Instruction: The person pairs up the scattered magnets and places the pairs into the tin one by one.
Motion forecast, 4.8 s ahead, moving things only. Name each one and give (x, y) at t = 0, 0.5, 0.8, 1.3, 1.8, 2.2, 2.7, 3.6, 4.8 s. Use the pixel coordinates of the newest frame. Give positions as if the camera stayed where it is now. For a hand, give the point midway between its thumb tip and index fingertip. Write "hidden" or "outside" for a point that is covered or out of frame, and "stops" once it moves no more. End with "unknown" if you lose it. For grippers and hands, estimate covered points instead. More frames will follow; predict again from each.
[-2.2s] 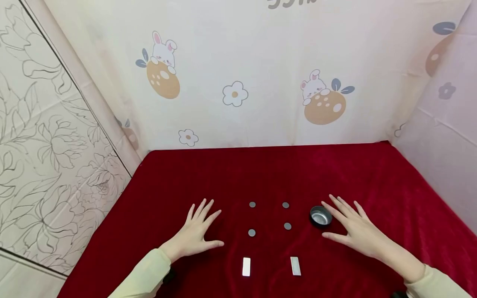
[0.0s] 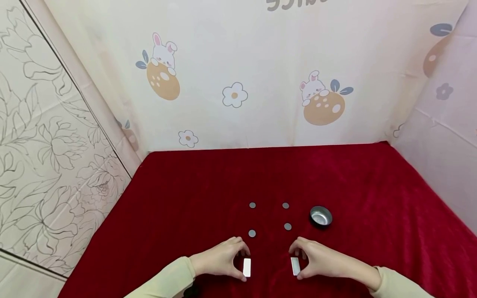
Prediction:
silver rectangular bar magnet: (247, 267) (247, 267) (248, 267) (255, 267) (260, 266) (263, 266) (266, 267) (267, 268) (280, 233)
silver rectangular bar magnet: (296, 266) (296, 266) (295, 266) (291, 263) (285, 265) (280, 266) (273, 267) (274, 272) (287, 233)
left hand: (255, 270) (256, 271) (256, 271) (263, 271) (268, 270) (271, 270) (272, 271) (277, 272) (289, 233)
right hand: (302, 269) (304, 269) (306, 269) (302, 267) (295, 268) (289, 270) (283, 271) (283, 273) (321, 225)

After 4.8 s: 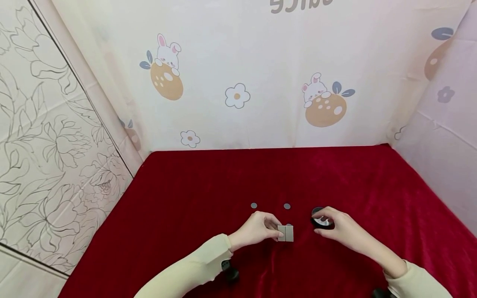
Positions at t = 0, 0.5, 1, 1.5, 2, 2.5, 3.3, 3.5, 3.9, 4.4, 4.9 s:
silver rectangular bar magnet: (282, 233) (294, 224) (304, 218) (311, 215) (314, 217) (314, 213) stops
silver rectangular bar magnet: (289, 233) (301, 223) (311, 218) (318, 215) (321, 218) (320, 214) (318, 217) (318, 217) hidden hidden hidden
left hand: (291, 233) (303, 224) (312, 217) (319, 215) (322, 216) (321, 213) (320, 213) (314, 214) (297, 213) (279, 219) (265, 229)
right hand: (322, 226) (330, 219) (333, 217) (333, 218) (332, 220) (332, 219) (331, 218) (330, 215) (321, 213) (306, 218) (297, 226)

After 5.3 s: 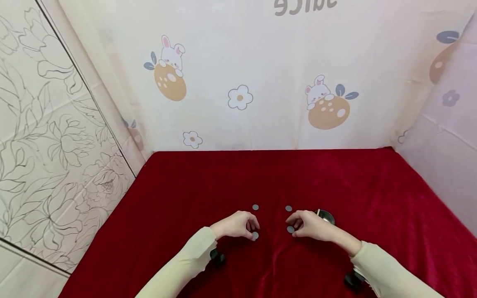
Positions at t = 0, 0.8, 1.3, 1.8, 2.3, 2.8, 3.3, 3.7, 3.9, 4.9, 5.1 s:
gray round disc magnet: (255, 235) (256, 235) (263, 232) (266, 230) (268, 230) (269, 230) stops
gray round disc magnet: (291, 229) (290, 230) (285, 229) (280, 229) (277, 229) stops
left hand: (265, 237) (266, 238) (272, 236) (276, 234) (278, 233) (278, 233) (278, 233) (280, 231) (283, 232) stops
right hand: (297, 231) (298, 232) (292, 231) (287, 231) (284, 231) (282, 233) (282, 232) (290, 229) (298, 227) (332, 220) (333, 219)

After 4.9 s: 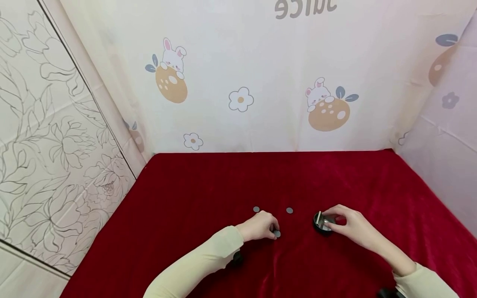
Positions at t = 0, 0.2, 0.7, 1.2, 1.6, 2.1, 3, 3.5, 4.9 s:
gray round disc magnet: (273, 231) (273, 231) (274, 228) (282, 224) (292, 220) (303, 217) (317, 217) (321, 218) hidden
gray round disc magnet: (277, 233) (277, 234) (279, 230) (286, 226) (297, 223) (308, 219) (321, 219) (326, 220) hidden
left hand: (286, 237) (286, 237) (287, 233) (294, 230) (306, 226) (317, 223) (330, 222) (335, 223) (310, 214)
right hand: (333, 222) (334, 221) (338, 221) (338, 225) (337, 223) (337, 224) (337, 224) (337, 223) (325, 213)

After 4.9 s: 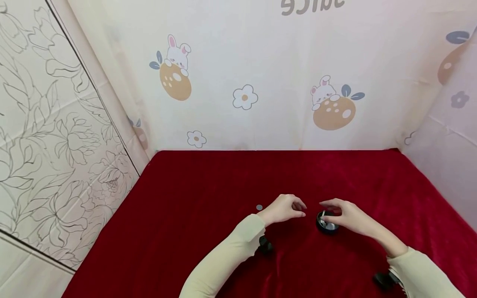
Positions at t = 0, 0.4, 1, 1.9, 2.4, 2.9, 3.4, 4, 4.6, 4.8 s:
gray round disc magnet: (259, 207) hidden hidden (260, 208) (260, 208) (262, 209) (266, 209) (270, 210) stops
gray round disc magnet: (293, 209) (293, 209) (293, 209) (293, 209) (293, 209) (290, 210) (286, 209) (281, 210) stops
left hand: (314, 213) (298, 209) (281, 206) (270, 209) (270, 209) (271, 211) (275, 212) (279, 213) stops
right hand: (329, 213) (318, 209) (306, 206) (301, 210) (302, 211) (298, 211) (294, 211) (290, 212) stops

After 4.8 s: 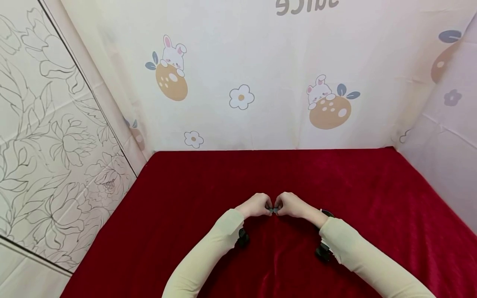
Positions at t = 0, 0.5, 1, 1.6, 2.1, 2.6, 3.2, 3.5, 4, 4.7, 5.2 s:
gray round disc magnet: (270, 210) (271, 210) (271, 209) (272, 209) (272, 208) (273, 209) (275, 210) (280, 210) (293, 210) (311, 212) (319, 212)
gray round disc magnet: (275, 210) (276, 211) (276, 210) (276, 211) (277, 210) (277, 212) (279, 214) (284, 213) (298, 212) (316, 214) (324, 214)
left hand: (279, 212) (280, 210) (283, 211) (285, 212) (285, 212) (285, 213) (287, 216) (292, 215) (306, 216) (324, 217) (332, 218)
right hand: (286, 212) (288, 211) (298, 209) (316, 208) (333, 210) (341, 214) (342, 220) (341, 221) stops

